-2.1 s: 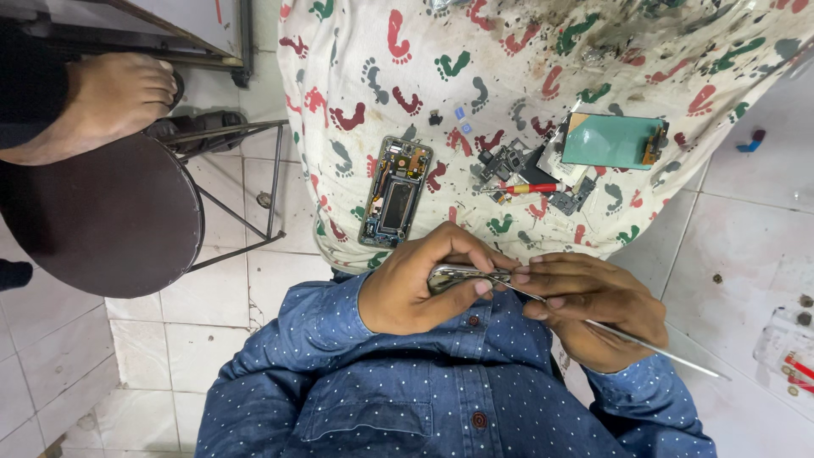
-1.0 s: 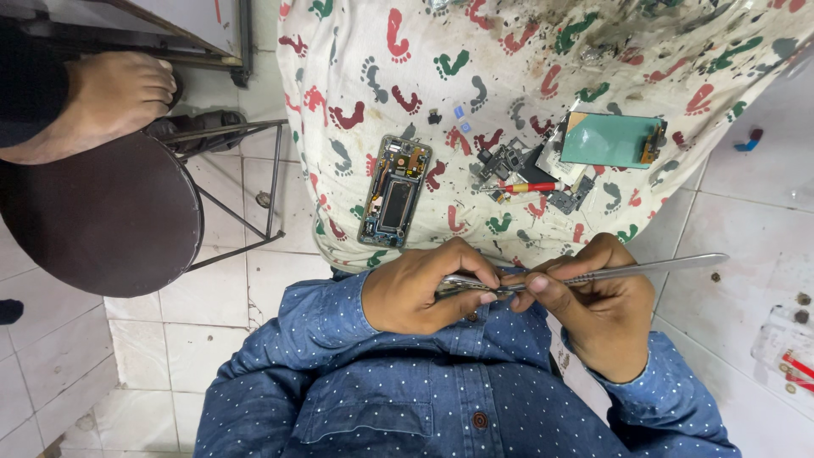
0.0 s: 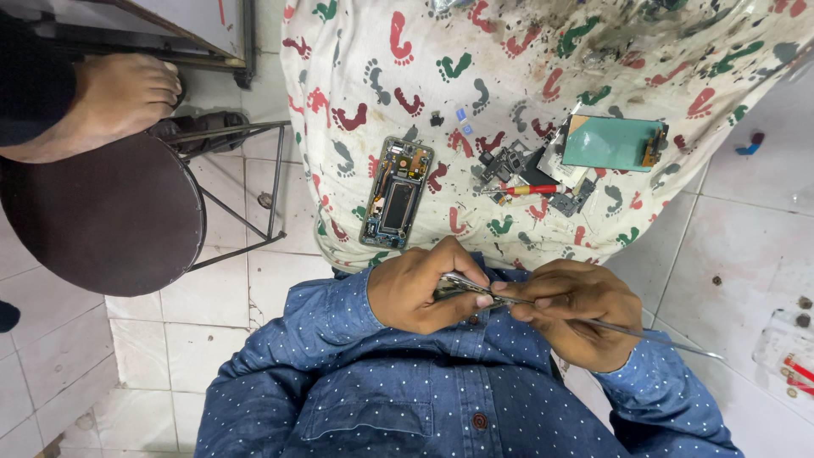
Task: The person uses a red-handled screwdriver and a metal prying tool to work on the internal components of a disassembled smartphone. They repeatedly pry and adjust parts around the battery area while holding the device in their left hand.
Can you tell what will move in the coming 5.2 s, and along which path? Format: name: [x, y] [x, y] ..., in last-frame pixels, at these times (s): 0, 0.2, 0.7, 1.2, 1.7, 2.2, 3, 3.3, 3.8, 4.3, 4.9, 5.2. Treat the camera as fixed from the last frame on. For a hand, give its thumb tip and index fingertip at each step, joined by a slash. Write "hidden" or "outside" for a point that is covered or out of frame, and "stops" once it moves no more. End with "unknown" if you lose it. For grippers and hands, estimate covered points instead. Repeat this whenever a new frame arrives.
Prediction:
silver smartphone frame with white battery panel: [468, 289] [472, 285] [477, 281] [472, 274] [461, 264] [458, 265] [463, 272] [465, 272] [463, 270] [464, 279] stops
metal scalpel-style prying tool: [603, 324] [618, 307] [613, 276] [608, 286] [560, 299] [558, 289] [569, 293] [557, 311] [564, 300] [568, 296] [563, 295] [562, 256]
left hand: [479, 308]/[475, 275] [483, 302]/[478, 272] [486, 300]/[481, 267] [482, 279]/[481, 257] [474, 250]/[465, 225] [470, 247]/[457, 223] [469, 259]/[467, 234] [468, 260]/[466, 236] [470, 261]/[465, 240] [458, 268]/[464, 242] [445, 267]/[458, 247] [454, 272]/[464, 257]
right hand: [523, 312]/[547, 298] [530, 298]/[551, 285] [538, 274]/[561, 270] [531, 274]/[559, 268] [508, 262]/[539, 272] [508, 254]/[541, 262] [511, 261]/[535, 266] [509, 268]/[540, 278] [517, 260]/[542, 269] [510, 262]/[530, 268] [504, 267]/[524, 269] [514, 247]/[538, 250]

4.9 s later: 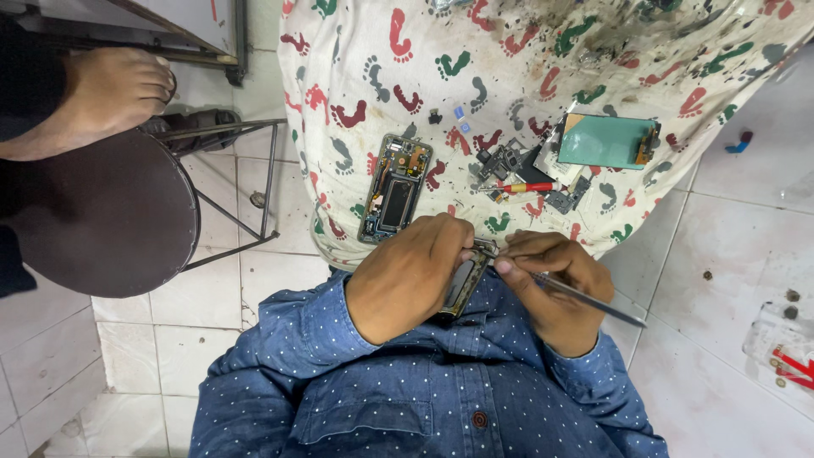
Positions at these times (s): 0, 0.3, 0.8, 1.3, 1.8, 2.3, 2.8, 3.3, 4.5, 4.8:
silver smartphone frame with white battery panel: [462, 277] [467, 279] [463, 279] [455, 266] [442, 264] [446, 261] stops
metal scalpel-style prying tool: [567, 291] [565, 253] [564, 277] [589, 289] [525, 256] [533, 238] stops
red-handled screwdriver: [524, 187] [524, 187] [524, 187] [524, 187] [524, 187] [521, 189] [620, 231] [582, 234] [533, 279] [534, 280]
left hand: [448, 265]/[461, 245] [456, 270]/[467, 254] [450, 270]/[466, 251] [451, 272]/[460, 268] [445, 234]/[446, 184] [455, 231]/[465, 199] [457, 224]/[469, 198] [461, 232]/[473, 203] [429, 208]/[481, 217] [426, 207]/[481, 218]
right hand: [505, 265]/[525, 266] [514, 245]/[538, 248] [512, 257]/[537, 256] [548, 262]/[573, 262] [539, 269]/[545, 256] [522, 199]/[522, 178] [591, 232]/[613, 218] [564, 240]/[641, 245] [519, 290]/[579, 288] [524, 289]/[585, 290]

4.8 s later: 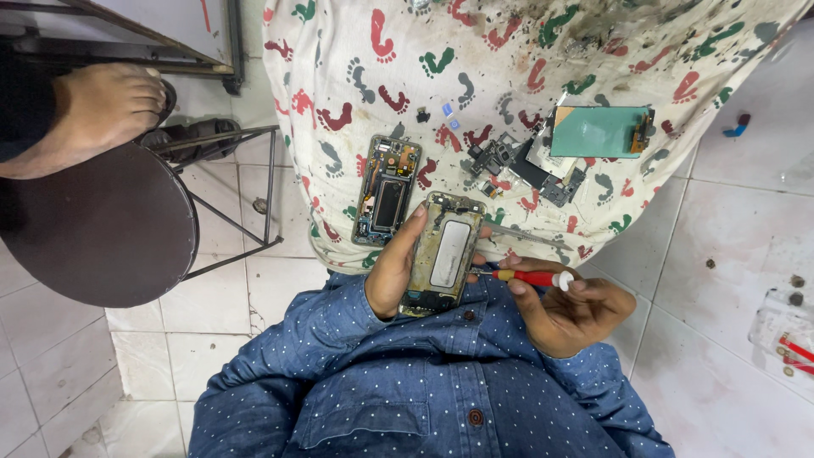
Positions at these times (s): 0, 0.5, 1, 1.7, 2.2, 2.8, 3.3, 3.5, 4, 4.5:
red-handled screwdriver: [527, 277] [544, 274] [521, 263] [569, 251] [564, 252] [542, 269] [597, 205] [503, 238] hidden hidden
left hand: [418, 207]/[476, 216] [405, 203]/[473, 207] [406, 202]/[470, 191] [405, 216]/[481, 206] [406, 217]/[483, 208] [409, 218]/[483, 209] [425, 206]/[470, 185] [409, 198]/[466, 179] [415, 210]/[463, 191] [406, 213]/[454, 184]
right hand: [521, 286]/[583, 285] [546, 278]/[613, 279] [518, 269]/[577, 265] [558, 245]/[592, 244] [553, 246]/[623, 276] [526, 272]/[591, 294] [580, 209]/[636, 187] [509, 251]/[503, 211] [452, 253]/[459, 192] [446, 249]/[456, 195]

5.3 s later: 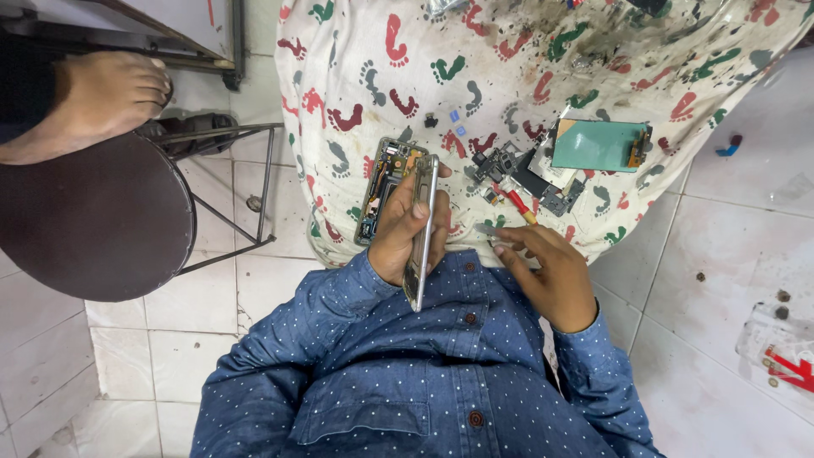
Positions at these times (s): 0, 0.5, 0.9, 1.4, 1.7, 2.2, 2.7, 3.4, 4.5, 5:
silver smartphone frame with white battery panel: [422, 233] [481, 214] [437, 226] [413, 217] [419, 215] [424, 220] [425, 225] [433, 231] [429, 257] [422, 257]
metal scalpel-style prying tool: [499, 233] [499, 233] [499, 233] [499, 233] [499, 233] [499, 233] [522, 236] [587, 251] [604, 328] [595, 338]
red-handled screwdriver: [519, 205] [519, 205] [519, 205] [519, 205] [525, 199] [574, 195] [531, 196] stops
left hand: [419, 206]/[446, 174] [365, 192]/[438, 185] [451, 211]/[455, 183] [415, 183]/[435, 172] [424, 183]/[440, 171] [429, 190]/[440, 166] [431, 192]/[440, 161] [449, 212]/[449, 172] [467, 278]/[405, 200] [460, 271]/[415, 199]
right hand: [501, 252]/[500, 229] [531, 210]/[557, 174] [502, 136]/[501, 114] [522, 160]/[525, 151] [528, 220]/[530, 198] [558, 220]/[574, 180] [524, 240]/[524, 225] [565, 256]/[582, 234] [562, 329]/[610, 324] [537, 335]/[585, 329]

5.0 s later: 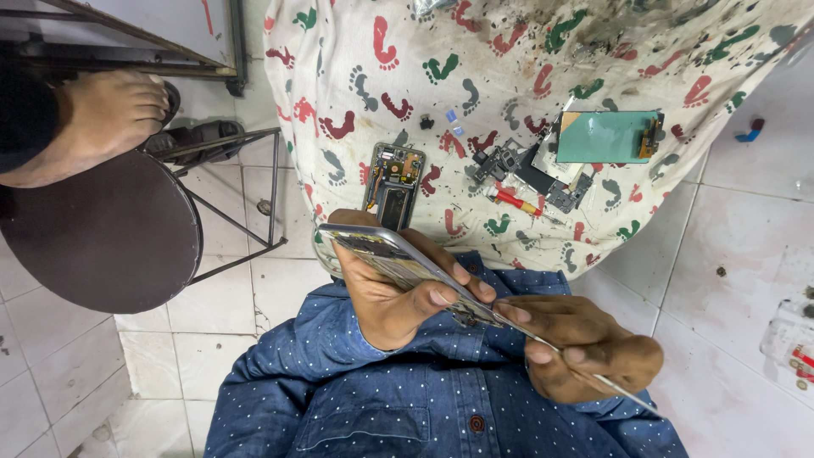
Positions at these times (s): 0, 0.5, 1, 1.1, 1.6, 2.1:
silver smartphone frame with white battery panel: [407, 270] [398, 268] [399, 266] [399, 262] [415, 212] [446, 211]
metal scalpel-style prying tool: [575, 361] [535, 366] [493, 339] [493, 334] [544, 353] [493, 233]
left hand: [444, 285]/[400, 209] [436, 282]/[388, 222] [442, 278]/[433, 262] [446, 271]/[433, 248] [449, 211]/[406, 171] [475, 215]/[440, 173]
right hand: [531, 347]/[579, 341] [495, 339]/[528, 346] [481, 332]/[501, 341] [475, 326]/[497, 334] [503, 340]/[548, 334] [488, 240]/[488, 226]

